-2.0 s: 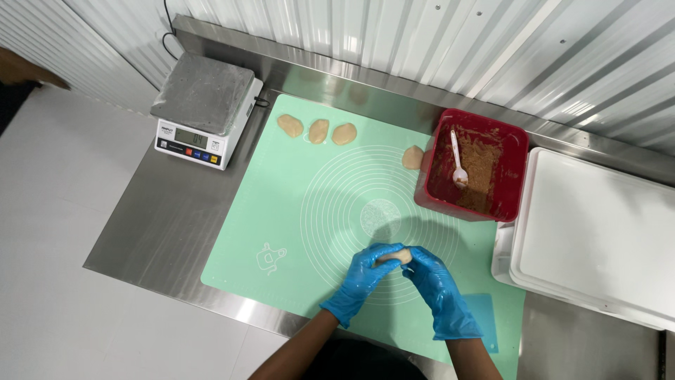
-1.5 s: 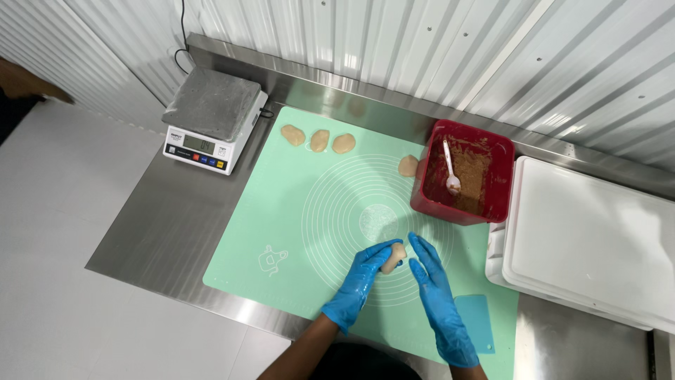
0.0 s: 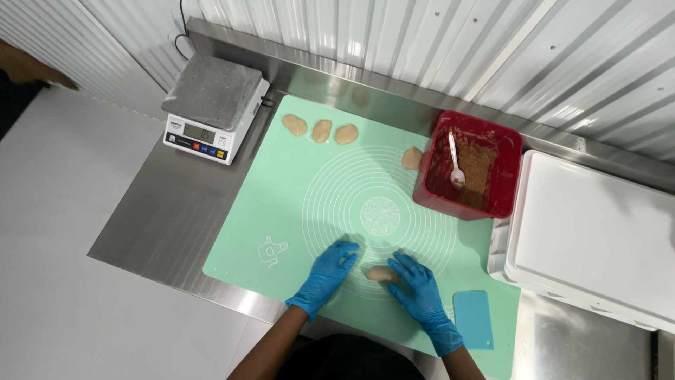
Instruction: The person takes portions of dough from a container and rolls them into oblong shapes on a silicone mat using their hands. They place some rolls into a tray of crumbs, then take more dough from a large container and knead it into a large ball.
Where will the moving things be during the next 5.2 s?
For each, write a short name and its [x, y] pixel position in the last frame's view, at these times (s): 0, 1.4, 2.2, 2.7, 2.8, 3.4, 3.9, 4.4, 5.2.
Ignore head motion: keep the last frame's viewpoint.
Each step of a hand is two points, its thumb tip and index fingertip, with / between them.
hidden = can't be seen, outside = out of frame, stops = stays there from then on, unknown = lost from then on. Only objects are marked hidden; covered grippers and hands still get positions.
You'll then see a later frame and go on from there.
beige dough piece: [382, 274] [541, 348] outside hidden hidden hidden hidden hidden hidden
beige dough piece: [346, 134] [347, 140] [444, 242] [420, 251] [402, 248] [404, 275] [456, 210] [474, 213] [468, 217]
white plastic spoon: [455, 164] [455, 164] [455, 164] [455, 164] [455, 164] [458, 189] [487, 196] [483, 213] [479, 211]
left hand: [354, 258]/[356, 248] [335, 145]/[331, 139] [404, 251]/[407, 250] [392, 241]/[402, 228] [360, 230]/[388, 218] [393, 269]/[405, 267] [433, 248]/[447, 249] [465, 235]/[472, 238] [454, 226]/[468, 240]
right hand: [391, 286]/[392, 261] [534, 352]/[510, 334] [612, 331]/[598, 319] [413, 260]/[410, 253] [404, 253]/[401, 243] [475, 186]/[465, 184] [475, 204]/[476, 201] [481, 227]/[492, 228] [476, 209]/[477, 216]

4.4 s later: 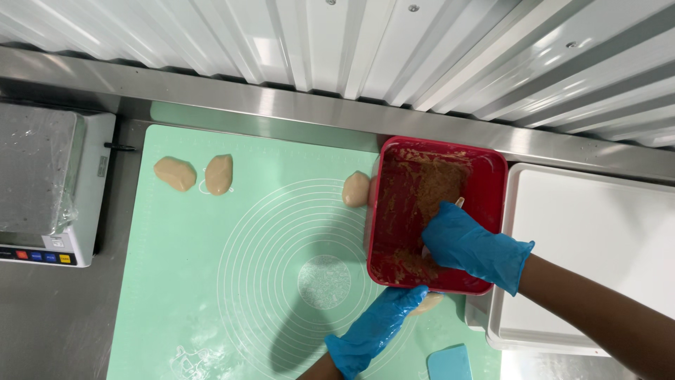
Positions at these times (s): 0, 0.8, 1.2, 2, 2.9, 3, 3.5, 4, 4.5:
beige dough piece: [425, 302] [412, 307] [395, 333] [378, 308] [361, 313] [359, 322] [357, 328] [352, 355] [327, 362]
white plastic spoon: [439, 234] [433, 246] [445, 299] [449, 203] stops
left hand: [418, 290]/[427, 276] [404, 285]/[423, 288] [386, 310]/[416, 306] [382, 319]/[393, 292] [355, 291]/[367, 268] [353, 292]/[369, 271] [328, 294]/[360, 270] [345, 379]/[342, 346] [323, 371]/[322, 357]
right hand: [438, 254]/[451, 252] [430, 248]/[431, 252] [464, 310]/[444, 279] [410, 293]/[395, 281] [382, 323]/[384, 310] [380, 330]/[377, 321] [375, 373]/[372, 366] [363, 365]/[361, 338] [336, 366]/[333, 350]

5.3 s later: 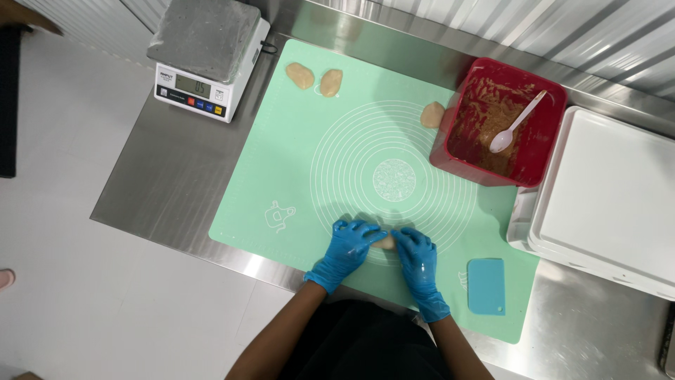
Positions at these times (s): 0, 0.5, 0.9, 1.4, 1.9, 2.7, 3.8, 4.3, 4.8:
beige dough piece: [384, 241] [386, 233] [387, 220] [390, 218] [390, 203] [396, 203] [412, 222] [397, 220] [412, 232]
left hand: [369, 241]/[382, 229] [379, 240]/[380, 225] [381, 228]/[384, 209] [382, 227]/[387, 211] [384, 204]/[386, 194] [385, 216]/[397, 196] [415, 227]/[420, 216] [382, 206]/[399, 195] [407, 242]/[405, 219]
right hand: [398, 244]/[395, 228] [390, 243]/[394, 226] [395, 231]/[394, 209] [394, 233]/[396, 211] [397, 204]/[398, 193] [402, 215]/[403, 194] [434, 217]/[428, 214] [401, 239]/[413, 218] [430, 232]/[429, 217]

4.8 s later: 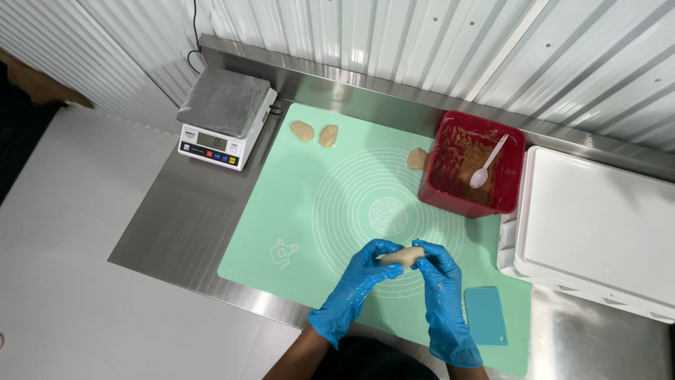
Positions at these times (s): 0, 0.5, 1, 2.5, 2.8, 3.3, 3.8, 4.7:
beige dough piece: [402, 256] [400, 263] [380, 260] [298, 235] stops
beige dough piece: [328, 135] [328, 135] [328, 135] [388, 215] [376, 219] [386, 229] [462, 236] [449, 207]
white plastic spoon: [487, 165] [487, 165] [487, 165] [487, 165] [487, 165] [489, 177] [482, 170] [490, 195]
left hand: [399, 269]/[396, 249] [405, 270]/[406, 254] [378, 262]/[382, 251] [380, 212]/[379, 205] [347, 214]/[382, 199] [375, 234]/[381, 226] [464, 240]/[471, 248] [451, 224]/[448, 210]
right hand: [419, 259]/[417, 246] [418, 260]/[417, 255] [384, 265]/[376, 257] [400, 210]/[399, 200] [389, 219]/[390, 204] [491, 172]/[486, 169] [482, 180]/[477, 180] [499, 198]/[488, 178]

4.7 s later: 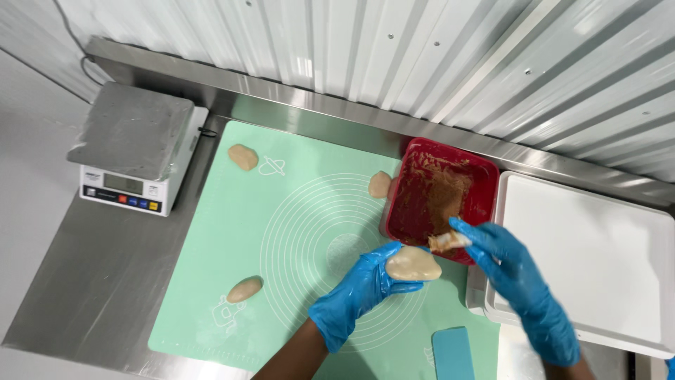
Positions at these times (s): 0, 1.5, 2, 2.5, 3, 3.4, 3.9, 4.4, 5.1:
beige dough piece: [412, 265] [384, 260] [383, 256] [378, 282] [386, 302] [372, 326] [355, 332] [338, 326] [333, 319]
white plastic spoon: [459, 241] [456, 197] stops
left hand: [415, 282]/[413, 258] [379, 257]/[383, 249] [373, 255]/[372, 237] [377, 262]/[387, 251] [361, 277]/[384, 264] [368, 314]/[365, 286] [355, 327]/[354, 313] [333, 319]/[337, 309] [326, 313]/[322, 297]
right hand: [469, 250]/[456, 224] [401, 260]/[394, 255] [381, 274]/[382, 252] [390, 284]/[392, 270] [394, 309]/[406, 286] [383, 315]/[385, 292] [364, 320]/[363, 304] [349, 321]/[347, 307] [350, 307]/[353, 292]

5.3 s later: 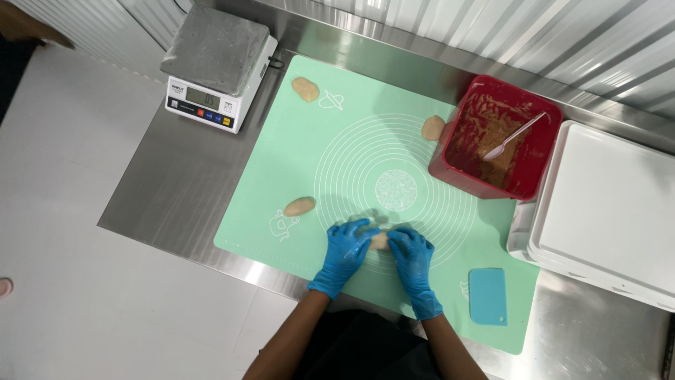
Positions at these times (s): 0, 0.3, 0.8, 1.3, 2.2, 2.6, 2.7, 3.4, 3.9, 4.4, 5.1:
beige dough piece: [380, 241] [379, 243] [380, 245] [383, 236] [387, 209] [402, 215] [403, 218] [409, 239] [396, 229] [397, 241] [402, 246]
left hand: [367, 242]/[376, 229] [373, 253]/[375, 232] [373, 256]/[379, 234] [371, 240]/[373, 225] [381, 225]/[386, 197] [400, 221]/[403, 205] [403, 224]/[406, 207] [410, 252]/[410, 229] [383, 227]/[384, 208] [404, 246]/[401, 228] [405, 257]/[407, 233]
right hand: [391, 244]/[391, 235] [383, 252]/[386, 232] [385, 255]/[386, 235] [392, 247]/[390, 227] [392, 221]/[394, 199] [415, 211]/[412, 207] [418, 213]/[413, 211] [432, 228]/[417, 221] [404, 249]/[413, 225] [414, 251]/[416, 241] [425, 238]/[417, 229]

